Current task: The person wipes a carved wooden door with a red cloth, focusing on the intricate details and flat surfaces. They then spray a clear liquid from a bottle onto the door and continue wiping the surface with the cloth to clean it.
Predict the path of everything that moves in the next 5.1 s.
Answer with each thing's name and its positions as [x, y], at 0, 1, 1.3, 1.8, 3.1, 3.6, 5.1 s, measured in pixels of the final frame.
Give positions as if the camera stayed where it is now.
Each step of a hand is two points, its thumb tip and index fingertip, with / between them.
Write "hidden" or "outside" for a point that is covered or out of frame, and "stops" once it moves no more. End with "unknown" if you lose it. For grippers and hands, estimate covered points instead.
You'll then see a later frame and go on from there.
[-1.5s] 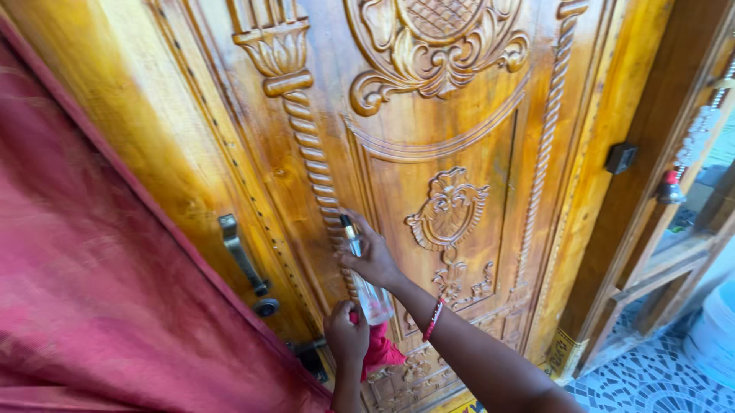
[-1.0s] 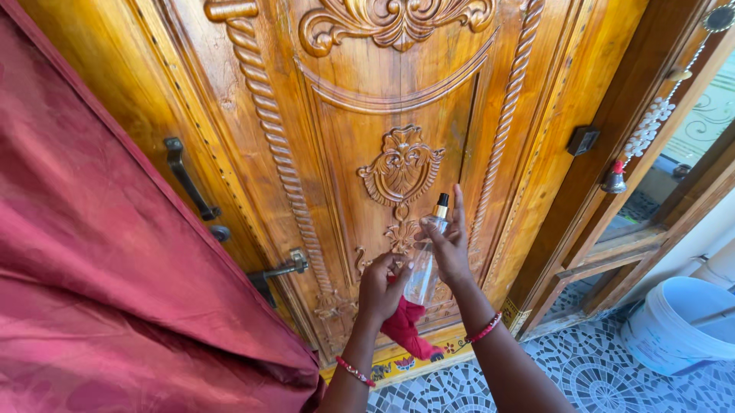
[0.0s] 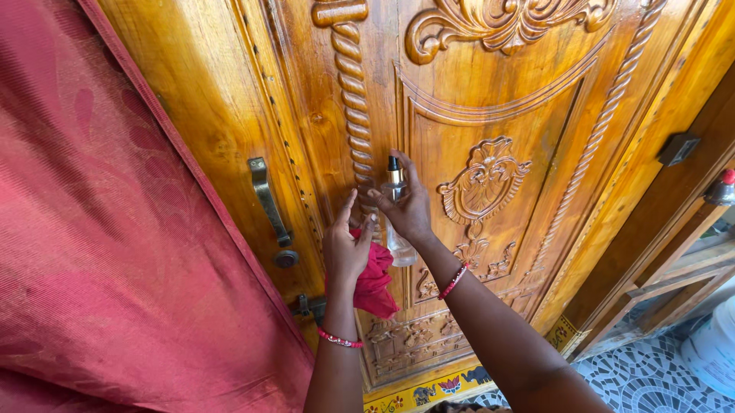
clear spray bottle with black and gold nozzle: [399, 218] [450, 202] [472, 202] [499, 205] [583, 184] [604, 187] [662, 219]
red cloth: [372, 278] [402, 271] [415, 267] [433, 263] [538, 245] [554, 247] [588, 253]
left hand: [374, 218]/[353, 188] [399, 206]/[382, 182] [413, 203]/[398, 178] [435, 202]/[421, 180] [527, 197]/[513, 180] [545, 198]/[528, 183] [585, 204]/[569, 190]
right hand: [371, 195]/[393, 154] [425, 173]/[450, 139] [452, 175]/[481, 141] [483, 175]/[515, 145] [563, 160]/[597, 130] [588, 159]/[628, 131] [666, 187]/[706, 174]

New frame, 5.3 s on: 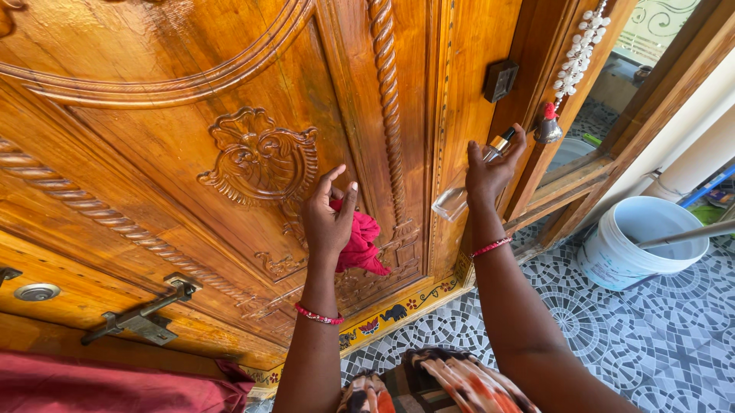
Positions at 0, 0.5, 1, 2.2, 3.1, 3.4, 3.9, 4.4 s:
clear spray bottle with black and gold nozzle: [470, 179] [429, 204] [383, 227] [273, 276] [274, 276] [313, 266] [360, 265] [401, 278]
red cloth: [361, 241] [343, 256] [297, 283] [206, 337] [188, 351] [209, 345] [236, 337] [282, 335]
left hand: [355, 185]/[343, 167] [336, 198]/[326, 181] [288, 222]/[278, 204] [184, 277]/[175, 261] [166, 290]/[155, 276] [189, 281]/[182, 266] [223, 273]/[217, 258] [276, 270]/[269, 255]
right hand: [471, 145]/[512, 125] [421, 172]/[454, 144] [367, 196]/[395, 166] [246, 251]/[259, 214] [250, 249]/[262, 216] [294, 234]/[313, 206] [348, 231]/[374, 206] [390, 239]/[416, 218]

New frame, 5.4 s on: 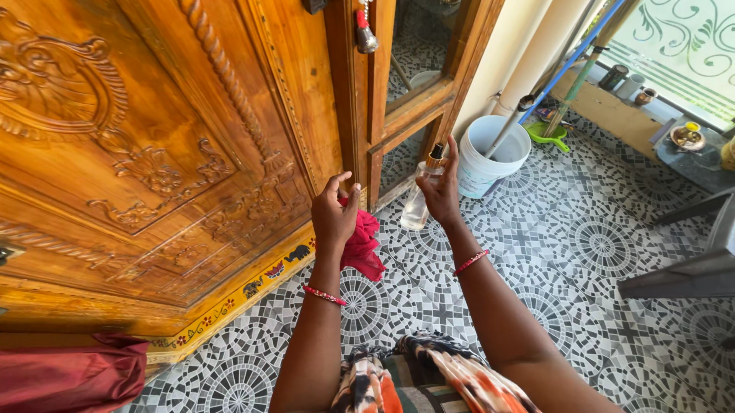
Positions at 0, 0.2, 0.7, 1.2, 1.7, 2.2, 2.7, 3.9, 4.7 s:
clear spray bottle with black and gold nozzle: [423, 193] [438, 197] [455, 210] [447, 239] [429, 248] [419, 256] [418, 259] hidden hidden
red cloth: [362, 242] [382, 243] [411, 230] [423, 254] [409, 256] [405, 263] [405, 263] [389, 250] [199, 199]
left hand: [358, 186]/[349, 175] [377, 190]/[368, 181] [402, 201]/[398, 202] [420, 241]/[413, 236] [412, 254]/[408, 249] [414, 263]/[409, 257] [413, 263]/[409, 258] [374, 250]/[361, 236] [162, 153]/[155, 172]
right hand: [423, 180]/[453, 138] [433, 187]/[467, 154] [446, 210]/[463, 197] [440, 241]/[455, 230] [426, 251]/[434, 243] [419, 261]/[422, 254] [422, 266]/[426, 256] [392, 230]/[385, 228] [184, 174]/[166, 136]

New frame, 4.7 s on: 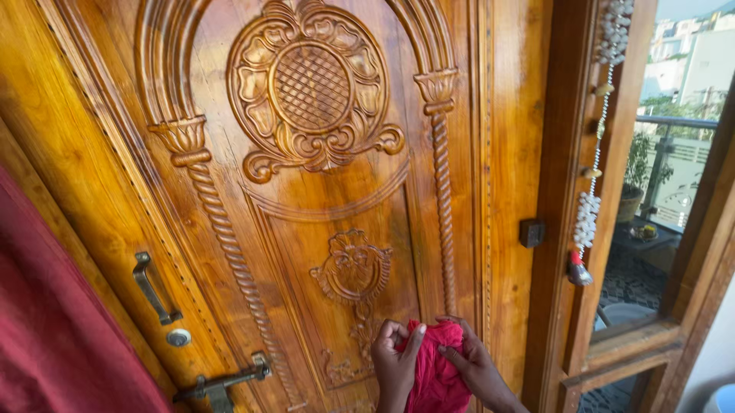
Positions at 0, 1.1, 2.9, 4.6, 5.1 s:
red cloth: [436, 367] [378, 168] [211, 64] [159, 62] [124, 54]
left hand: [419, 321]/[409, 334] [237, 199]/[210, 179] [226, 200]/[207, 181] [48, 101]/outside outside
right hand: [436, 342]/[431, 310] [359, 178]/[357, 153] [151, 64]/[154, 37] [90, 47]/[104, 24] unknown

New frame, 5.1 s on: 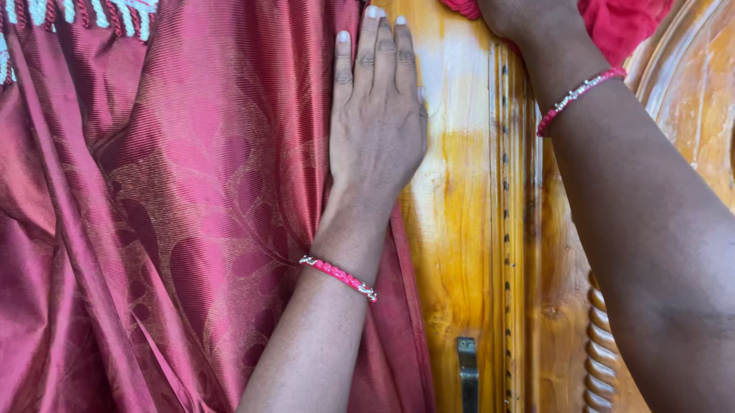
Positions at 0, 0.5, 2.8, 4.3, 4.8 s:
red cloth: [572, 60] [526, 50] [524, 124] [533, 72] [525, 115]
left hand: [419, 91]/[396, 25] [406, 90]/[394, 23] [406, 142]/[392, 128] [478, 62]/[444, 45] unknown

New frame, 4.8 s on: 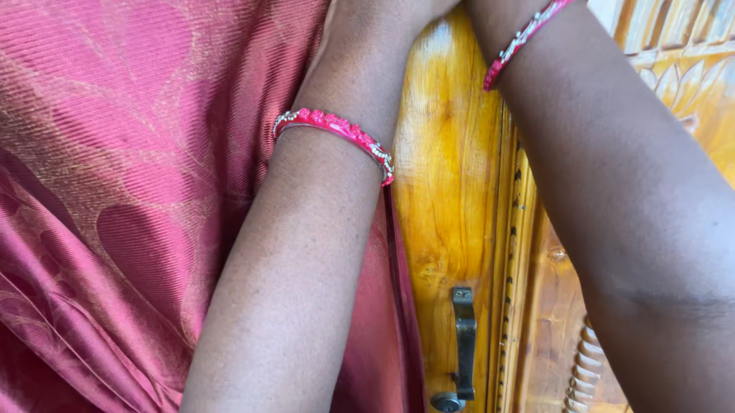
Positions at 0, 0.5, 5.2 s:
red cloth: outside [533, 65] hidden

